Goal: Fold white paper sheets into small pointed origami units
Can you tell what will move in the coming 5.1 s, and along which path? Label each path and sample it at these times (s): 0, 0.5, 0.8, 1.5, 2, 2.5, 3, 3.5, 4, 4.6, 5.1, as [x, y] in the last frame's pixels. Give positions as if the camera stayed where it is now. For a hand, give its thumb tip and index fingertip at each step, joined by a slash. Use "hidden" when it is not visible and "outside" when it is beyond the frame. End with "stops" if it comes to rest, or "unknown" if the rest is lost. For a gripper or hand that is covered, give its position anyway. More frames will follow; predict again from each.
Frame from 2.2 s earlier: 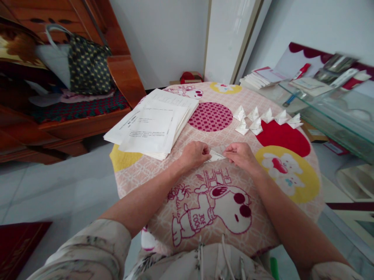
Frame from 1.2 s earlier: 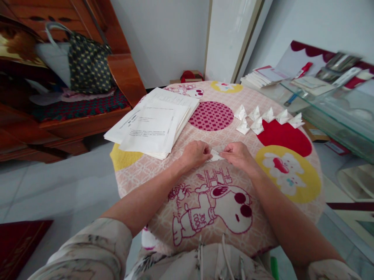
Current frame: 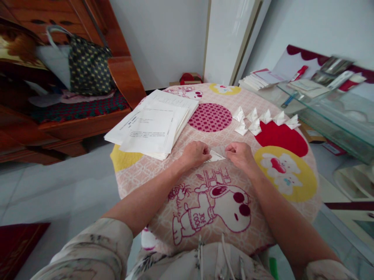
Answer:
small folded white paper piece: [216, 156] [214, 157] [218, 159] [222, 156] [223, 156] [223, 155] [223, 155] [223, 157] [221, 152] [222, 156] [221, 156]
left hand: [208, 156]/[206, 157] [209, 156]/[209, 156] [215, 155]/[212, 157] [219, 156]/[215, 161] [219, 163]/[215, 165] [224, 162]/[219, 164] [223, 162]/[221, 165] [220, 164]/[222, 166] [222, 157]/[215, 160] [222, 160]/[216, 164] [219, 162]/[213, 164]
right hand: [226, 154]/[223, 155] [216, 158]/[216, 155] [219, 158]/[223, 161] [223, 154]/[225, 157] [224, 154]/[227, 158] [222, 155]/[226, 159] [222, 155]/[225, 159] [224, 156]/[227, 160] [221, 156]/[223, 161] [222, 161]/[225, 166] [222, 160]/[230, 168]

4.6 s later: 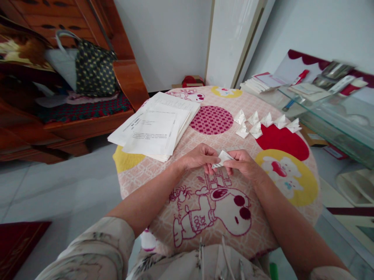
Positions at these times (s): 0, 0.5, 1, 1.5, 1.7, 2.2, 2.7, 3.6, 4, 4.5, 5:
small folded white paper piece: [223, 159] [222, 158] [217, 158] [219, 154] [219, 155] [217, 165] [218, 165] [218, 164] [219, 165] stops
left hand: [223, 163]/[217, 167] [220, 164]/[214, 166] [223, 155]/[218, 164] [221, 151]/[218, 159] [221, 153]/[216, 159] [210, 160]/[211, 163] [208, 169]/[212, 167] [210, 168]/[215, 162] [210, 168]/[214, 163] [211, 166]/[211, 167] [213, 166]/[211, 167]
right hand: [223, 163]/[226, 169] [223, 163]/[230, 170] [222, 160]/[223, 169] [225, 156]/[230, 168] [224, 157]/[226, 164] [220, 161]/[216, 162] [221, 164]/[217, 163] [221, 165]/[222, 165] [220, 163]/[224, 165] [220, 163]/[226, 169] [221, 163]/[225, 169]

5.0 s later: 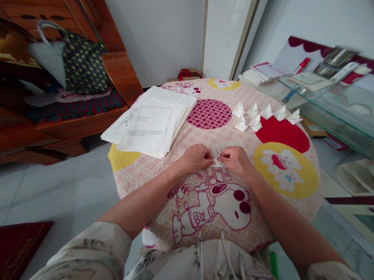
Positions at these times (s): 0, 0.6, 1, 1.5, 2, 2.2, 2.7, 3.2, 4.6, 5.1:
small folded white paper piece: [217, 163] [219, 162] [219, 161] [225, 153] [226, 150] [226, 150] [225, 152] [227, 157] [224, 167] [226, 167]
left hand: [212, 161]/[210, 163] [214, 162]/[212, 160] [213, 158]/[213, 160] [219, 145]/[216, 149] [225, 148]/[219, 151] [225, 147]/[218, 152] [225, 149]/[221, 149] [226, 151]/[224, 149] [226, 157]/[220, 157] [226, 156]/[219, 158]
right hand: [219, 158]/[224, 164] [219, 158]/[221, 159] [221, 157]/[219, 158] [227, 150]/[228, 151] [229, 147]/[231, 148] [229, 147]/[231, 148] [229, 148]/[232, 150] [227, 153]/[228, 157] [224, 153]/[226, 162] [222, 154]/[226, 163]

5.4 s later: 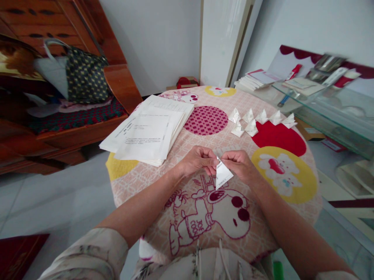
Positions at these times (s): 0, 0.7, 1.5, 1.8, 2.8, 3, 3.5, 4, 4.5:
small folded white paper piece: [222, 173] [221, 173] [219, 173] [219, 171] [218, 158] [218, 159] [218, 155] [218, 155] [221, 150]
left hand: [224, 163]/[217, 165] [224, 162]/[215, 162] [220, 158]/[214, 161] [219, 154]/[213, 158] [219, 151]/[214, 155] [219, 151]/[213, 155] [219, 150]/[212, 156] [220, 155]/[213, 156] [216, 151]/[214, 152]
right hand: [218, 161]/[224, 170] [218, 158]/[221, 168] [218, 163]/[222, 168] [217, 161]/[220, 166] [222, 154]/[222, 162] [221, 154]/[221, 162] [223, 149]/[224, 161] [223, 151]/[224, 162] [227, 148]/[225, 159]

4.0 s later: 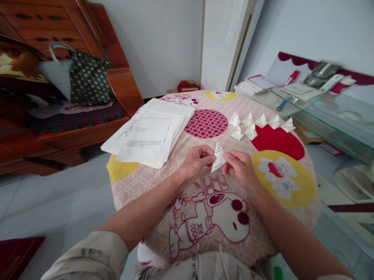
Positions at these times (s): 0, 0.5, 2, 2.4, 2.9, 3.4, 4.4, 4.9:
right hand: [223, 154]/[224, 165] [227, 151]/[225, 162] [221, 153]/[219, 164] [223, 153]/[222, 164] [223, 155]/[224, 166] [223, 154]/[223, 165] [222, 159]/[224, 167] [221, 162]/[226, 165]

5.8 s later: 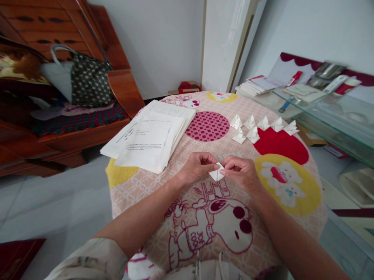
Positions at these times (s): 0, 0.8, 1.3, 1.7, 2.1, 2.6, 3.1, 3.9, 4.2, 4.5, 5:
small folded white paper piece: [217, 172] [216, 165] [216, 166] [215, 172] [216, 169] [219, 165] [217, 167] [217, 164] [218, 160] [216, 164] [215, 167]
left hand: [222, 167]/[216, 167] [218, 160]/[212, 161] [218, 161]/[213, 162] [221, 165]/[215, 165] [221, 167]/[215, 169] [220, 162]/[215, 163] [218, 159]/[214, 165] [219, 158]/[211, 167] [215, 150]/[215, 167] [217, 159]/[211, 169] [214, 160]/[209, 165]
right hand: [220, 170]/[227, 175] [221, 167]/[222, 171] [221, 168]/[220, 172] [219, 168]/[220, 173] [221, 166]/[221, 169] [226, 164]/[225, 169] [221, 165]/[222, 171] [221, 164]/[223, 171] [224, 162]/[225, 169] [220, 168]/[225, 176] [214, 175]/[217, 179]

